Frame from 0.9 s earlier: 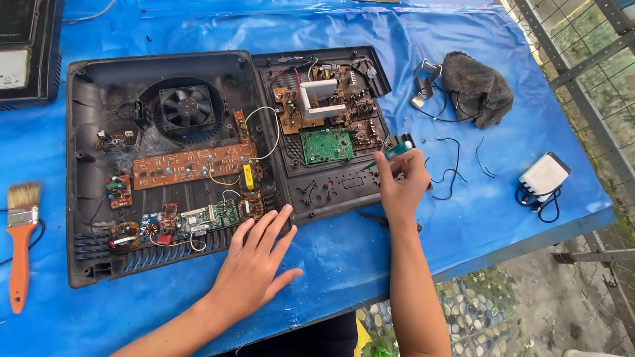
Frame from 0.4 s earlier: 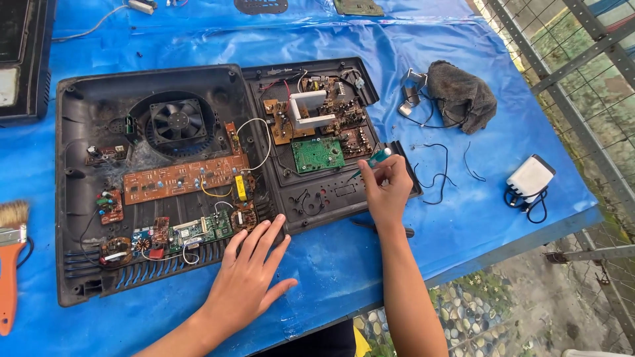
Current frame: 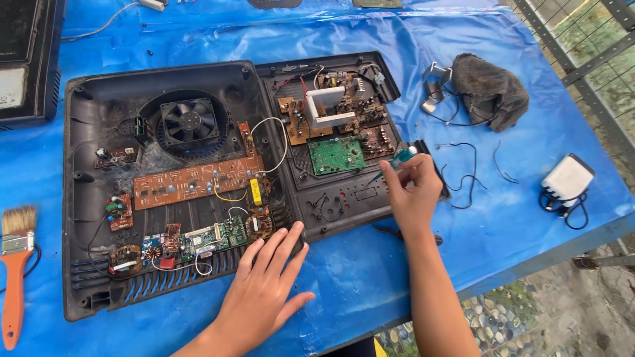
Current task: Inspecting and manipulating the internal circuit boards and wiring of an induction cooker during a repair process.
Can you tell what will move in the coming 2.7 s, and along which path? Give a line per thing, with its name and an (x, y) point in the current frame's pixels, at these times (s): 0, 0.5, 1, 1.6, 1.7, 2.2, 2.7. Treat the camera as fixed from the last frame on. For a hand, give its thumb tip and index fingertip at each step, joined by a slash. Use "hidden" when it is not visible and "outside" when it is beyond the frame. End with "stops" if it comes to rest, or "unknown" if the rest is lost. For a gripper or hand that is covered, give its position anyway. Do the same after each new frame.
teal-handled screwdriver: (396, 162) (396, 161) (415, 155) (404, 161) (406, 161) (420, 159) (408, 160)
right hand: (383, 163)/(402, 173) (383, 162)/(401, 176) (402, 159)/(415, 175) (391, 162)/(407, 177) (393, 161)/(404, 175) (401, 157)/(399, 163) (392, 161)/(393, 166)

